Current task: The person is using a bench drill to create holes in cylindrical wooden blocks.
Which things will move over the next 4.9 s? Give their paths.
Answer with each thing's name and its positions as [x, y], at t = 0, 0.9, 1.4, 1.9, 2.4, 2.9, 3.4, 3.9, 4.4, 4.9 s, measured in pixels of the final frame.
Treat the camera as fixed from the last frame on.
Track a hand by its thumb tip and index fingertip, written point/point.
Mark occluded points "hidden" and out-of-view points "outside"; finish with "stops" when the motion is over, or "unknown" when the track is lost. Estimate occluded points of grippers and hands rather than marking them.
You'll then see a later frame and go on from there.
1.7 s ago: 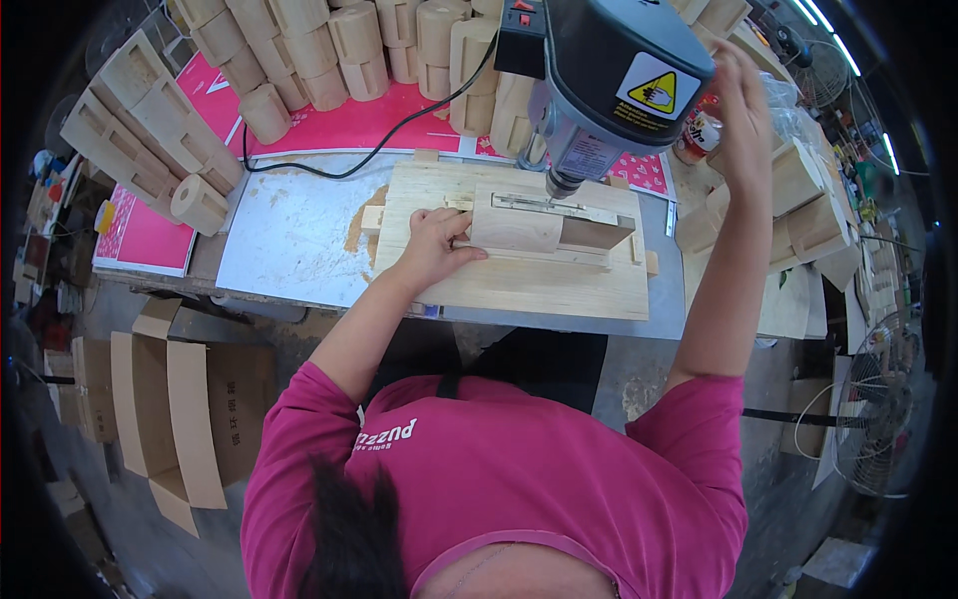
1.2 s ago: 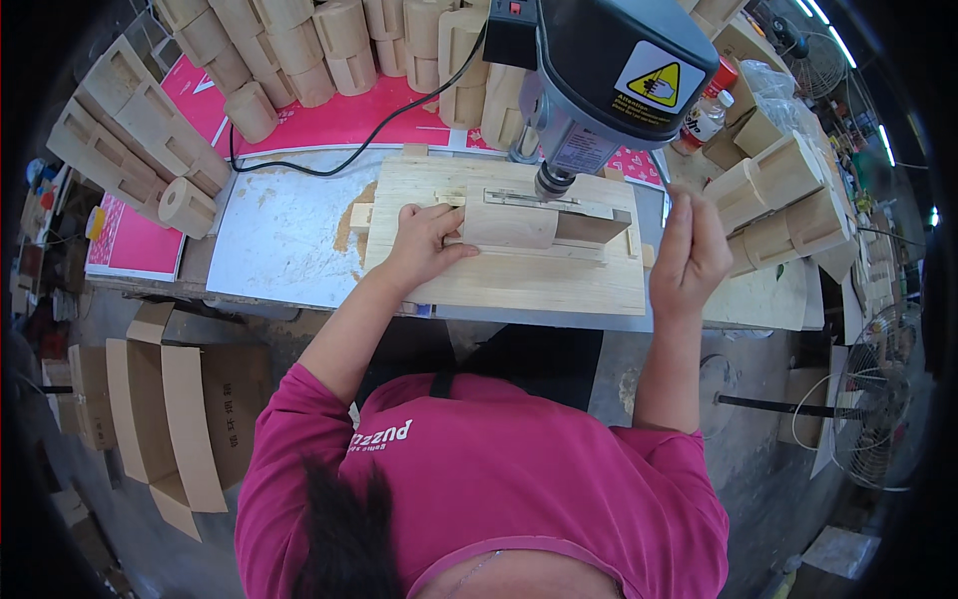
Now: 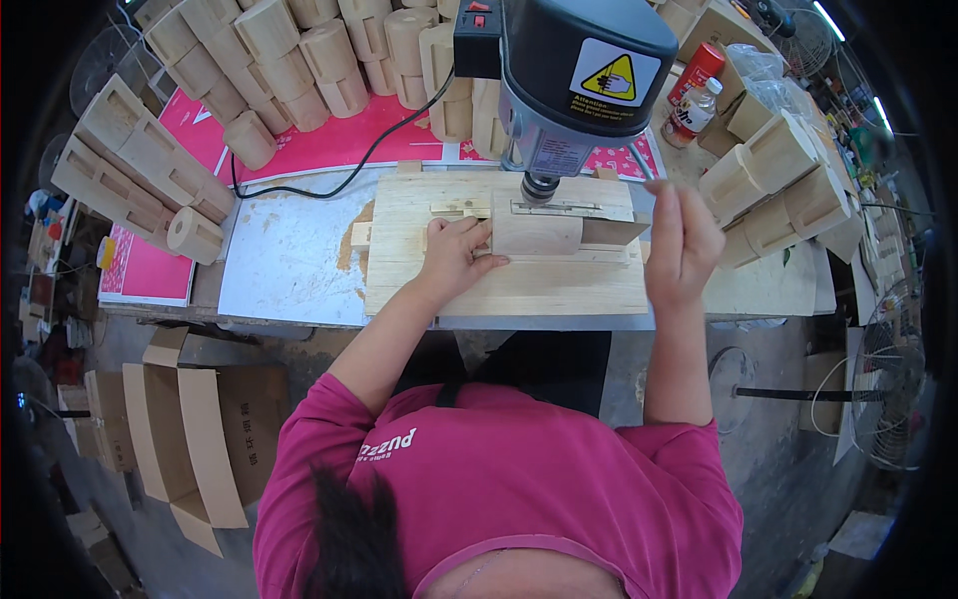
grooved cylindrical wooden block: [536, 228] [536, 226] [445, 276] [184, 253] [163, 214] stops
grooved cylindrical wooden block: [250, 139] [250, 139] [250, 139] [250, 139] [250, 139] [250, 139] [251, 139] [289, 162] [413, 287] [467, 274]
wooden jig with metal guide: [609, 235] [609, 234] [572, 302] [567, 318] [567, 319] [566, 322] [568, 328] [557, 335] [571, 273] [573, 274]
drill press feed handle with red knob: [659, 192] [675, 43] hidden hidden hidden hidden hidden [680, 38] stops
left hand: [503, 263]/[498, 229] [514, 260]/[499, 232] [410, 297]/[405, 274] [171, 251]/[156, 242] [163, 199]/[148, 207] [156, 190]/[129, 198] [272, 136]/[241, 156] [267, 159]/[256, 149] [420, 261]/[427, 238] [479, 245]/[484, 231]
right hand: [662, 187]/[652, 190] [657, 48]/[651, 43] [604, 280]/[601, 268] [593, 280]/[589, 278] [594, 284]/[590, 281] [593, 286]/[590, 283] [592, 294]/[591, 290] [586, 305]/[582, 295] [612, 271]/[611, 252] [607, 266]/[603, 249]

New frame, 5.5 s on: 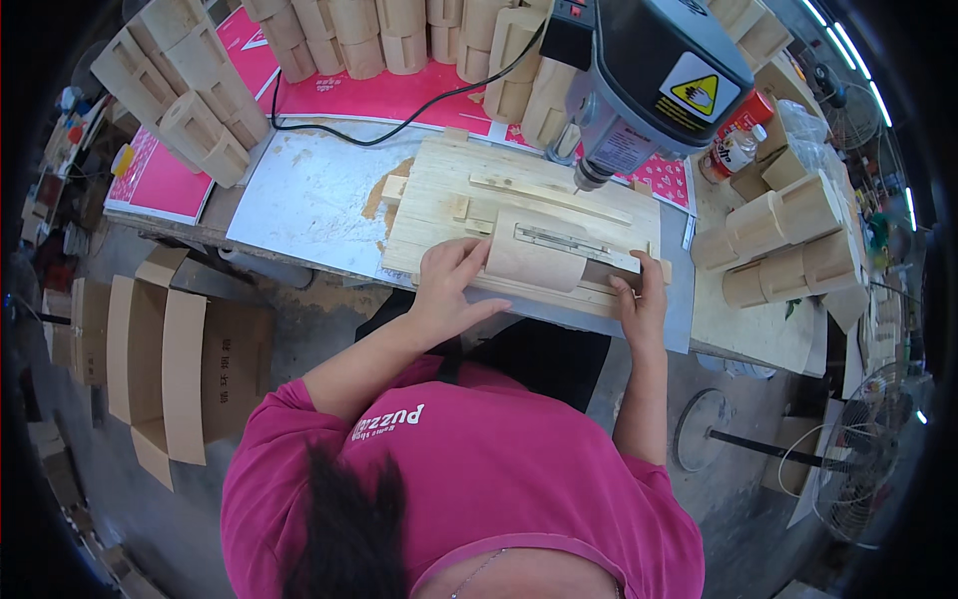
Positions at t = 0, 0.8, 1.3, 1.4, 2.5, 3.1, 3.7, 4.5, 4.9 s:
grooved cylindrical wooden block: [536, 256] [542, 211] [539, 210] [538, 209] [570, 223] [568, 224] [568, 220] [462, 259] [402, 240]
wooden jig with metal guide: [605, 276] [610, 230] [612, 235] [613, 232] [637, 249] [620, 240] [635, 245] [591, 326] [580, 329]
drill press feed handle with red knob: [744, 81] [744, 81] [765, 95] [764, 95] [747, 84] [661, 231] [757, 86] stops
left hand: [501, 306]/[493, 238] [498, 243]/[501, 205] [495, 243]/[497, 208] [496, 242]/[497, 207] [527, 252]/[527, 220] [529, 252]/[530, 220] [528, 250]/[530, 214] [422, 268]/[412, 250] [350, 196]/[365, 213]
right hand: [612, 280]/[634, 252] [630, 229]/[644, 198] [739, 95]/[739, 123] [741, 104]/[741, 132] [734, 61]/[731, 85] [648, 231]/[643, 221] [740, 77]/[731, 97] [613, 302]/[609, 294] [616, 321]/[617, 307]

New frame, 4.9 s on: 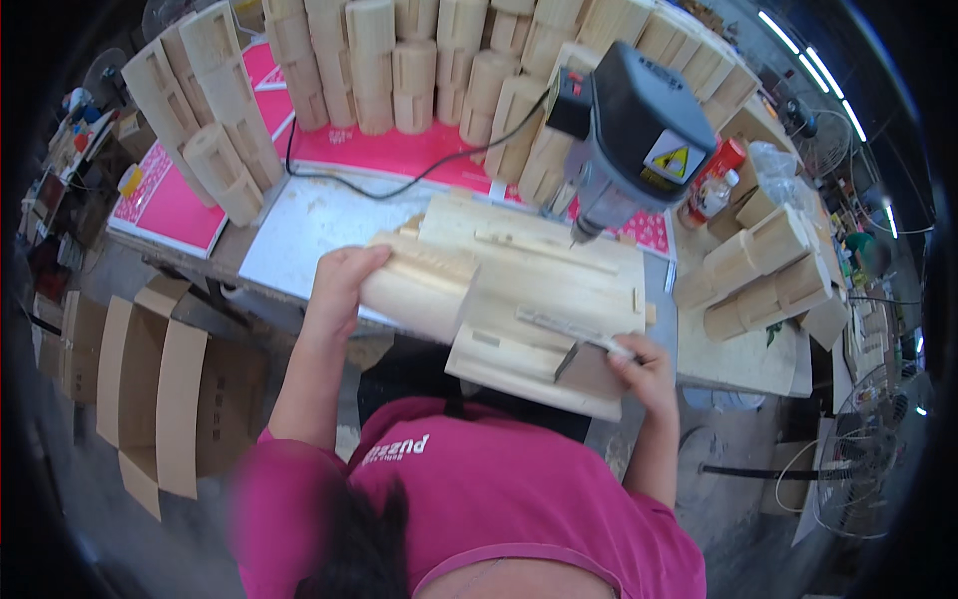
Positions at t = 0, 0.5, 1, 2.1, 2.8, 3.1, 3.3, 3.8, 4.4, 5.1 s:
grooved cylindrical wooden block: [419, 286] [477, 300] [530, 307] [537, 262] [533, 265] [534, 264] [533, 263] [544, 269] [562, 268] [559, 270]
wooden jig with metal guide: [576, 365] [584, 330] [590, 324] [600, 278] [599, 283] [599, 283] [595, 281] [608, 284] [618, 285] [621, 288]
drill press feed handle with red knob: [715, 145] [715, 145] [715, 145] [715, 145] [711, 135] [687, 244] [648, 270] [722, 156] [664, 263] [707, 145]
left hand: [375, 244]/[385, 261] [453, 264]/[445, 289] [502, 296]/[492, 295] [499, 291]/[502, 256] [498, 292]/[499, 257] [498, 292]/[500, 257] [496, 292]/[497, 258] [508, 295]/[511, 260] [525, 295]/[528, 260] [524, 296]/[525, 266]
right hand: [609, 356]/[608, 344] [608, 331]/[610, 313] [600, 325]/[603, 307] [602, 285]/[626, 257] [703, 124]/[696, 121] [691, 237]/[683, 241] [643, 270]/[639, 261] [713, 165]/[704, 176] [662, 261]/[654, 258] [708, 138]/[701, 152]

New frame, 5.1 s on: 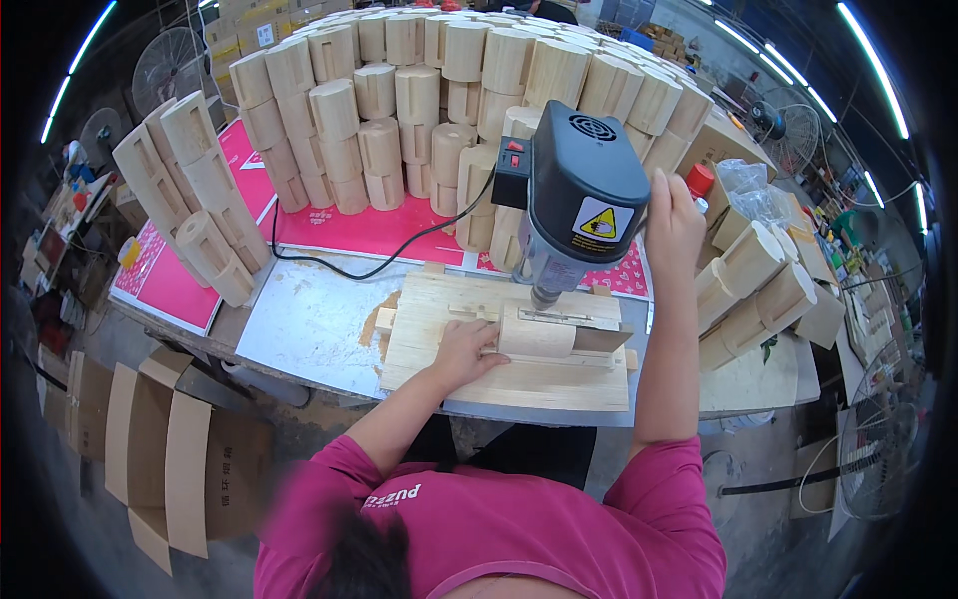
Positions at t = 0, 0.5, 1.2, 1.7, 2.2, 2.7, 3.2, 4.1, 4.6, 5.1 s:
grooved cylindrical wooden block: [536, 332] [535, 337] [411, 371] [440, 388] [438, 394] [496, 387] [531, 333] [511, 332] [509, 331] [538, 332]
wooden jig with metal guide: [599, 341] [592, 351] [553, 429] [565, 422] [564, 422] [558, 397] [586, 345] [577, 340] [570, 340] [600, 341]
drill press feed handle with red knob: [665, 186] [661, 184] hidden hidden hidden hidden hidden [682, 181] [610, 327] [675, 170]
left hand: [505, 361]/[503, 332] [505, 364]/[502, 340] [380, 340]/[386, 354] [410, 358]/[406, 376] [410, 359]/[408, 379] [470, 374]/[468, 378] [502, 365]/[498, 328] [480, 361]/[476, 324] [480, 362]/[478, 326] [504, 362]/[499, 327]
right hand: [658, 183]/[654, 197] [598, 349]/[603, 332] [581, 415]/[582, 405] [597, 414]/[597, 399] [598, 418]/[599, 400] [573, 393]/[575, 377] [593, 344]/[601, 329] [665, 183]/[653, 181] [600, 329]/[592, 321] [660, 168]/[658, 178]

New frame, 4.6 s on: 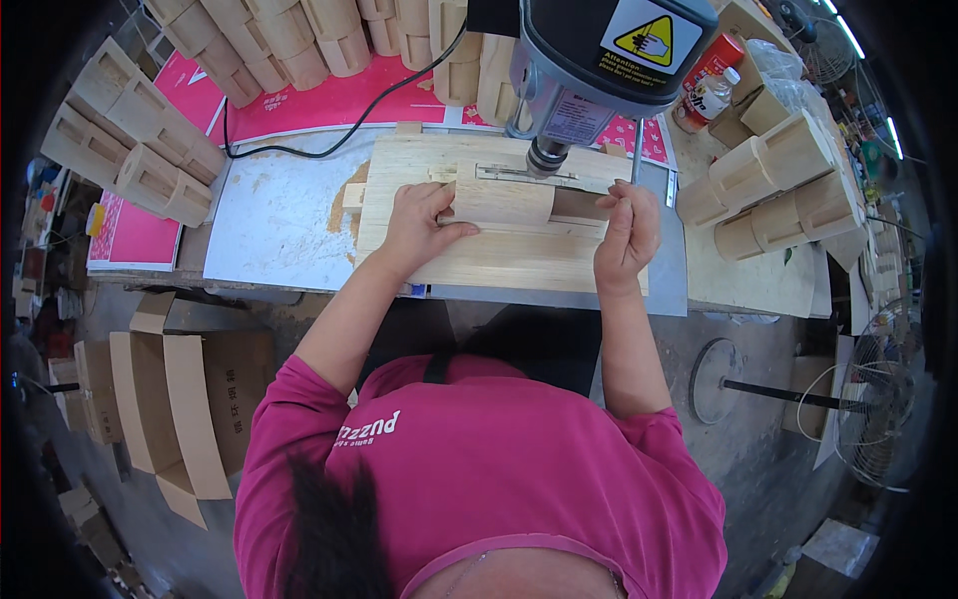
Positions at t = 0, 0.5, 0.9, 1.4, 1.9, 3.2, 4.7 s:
grooved cylindrical wooden block: [504, 196] [539, 197] [537, 196] [537, 196] [540, 196] [92, 202] [112, 159]
wooden jig with metal guide: [579, 207] [616, 211] [613, 210] [602, 208] [616, 210] [554, 293] [554, 309]
drill press feed handle with red knob: [630, 195] [714, 23] [701, 134] [638, 195] [710, 35] hidden hidden
left hand: [471, 234]/[466, 191] [500, 233]/[491, 191] [503, 233]/[490, 197] [503, 234]/[494, 190] [512, 232]/[504, 193] [87, 195]/[77, 200] [210, 39]/[178, 39]
right hand: [620, 197]/[611, 187] [707, 7]/[700, 21] [703, 117]/[693, 129] [633, 195]/[629, 182] [687, 40]/[678, 31] [572, 259]/[578, 254] [572, 279]/[581, 270]

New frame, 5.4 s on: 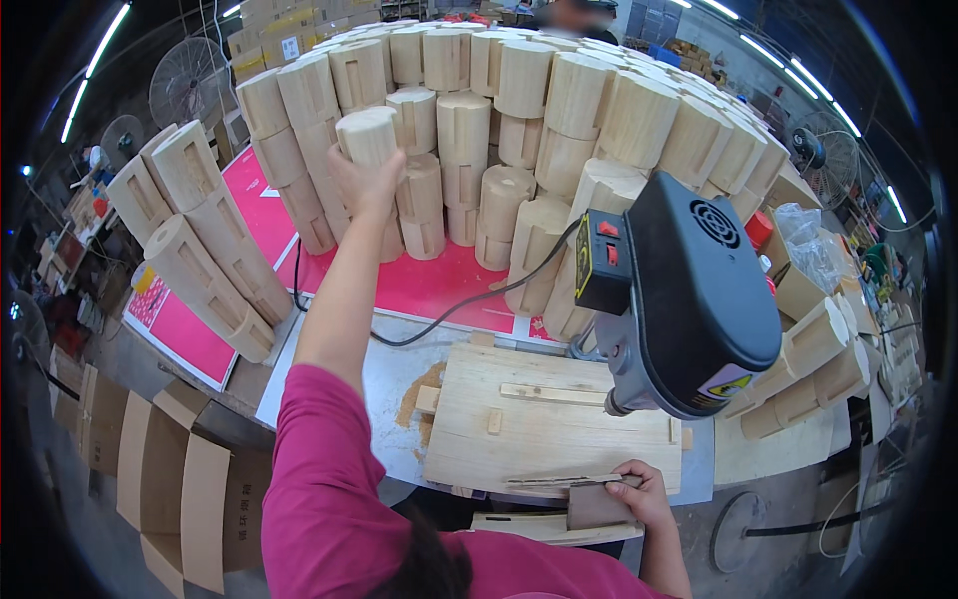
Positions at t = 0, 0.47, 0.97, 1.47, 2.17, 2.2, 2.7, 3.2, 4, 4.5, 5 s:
grooved cylindrical wooden block: [368, 139] [472, 429] [493, 475] [533, 477] [571, 455] [574, 451] [566, 413] [567, 416] [566, 418] [598, 418] [596, 419]
wooden jig with metal guide: [593, 508] [586, 532] [604, 477] [607, 476] [632, 451] [635, 448] [630, 423] [634, 424] [631, 425] [661, 428] [643, 425]
drill press feed handle with red knob: [757, 229] [757, 229] hidden hidden hidden hidden hidden [762, 249] [683, 418] [769, 260] [676, 415]
left hand: [396, 158]/[337, 148] [454, 447]/[466, 384] [468, 491]/[499, 447] [538, 499]/[514, 438] [531, 482]/[527, 446] [534, 477]/[530, 442] [525, 444]/[526, 409] [524, 445]/[525, 412] [524, 445]/[524, 414] [555, 447]/[555, 415] [556, 448]/[557, 414]
right hand: [606, 488]/[612, 477] [609, 516]/[614, 498] [635, 475]/[639, 460] [636, 472]/[648, 450] [646, 440]/[662, 424] [648, 436]/[664, 420] [649, 422]/[664, 399] [762, 252]/[742, 271] [681, 428]/[676, 424] [764, 271]/[754, 273] [673, 427]/[670, 418]

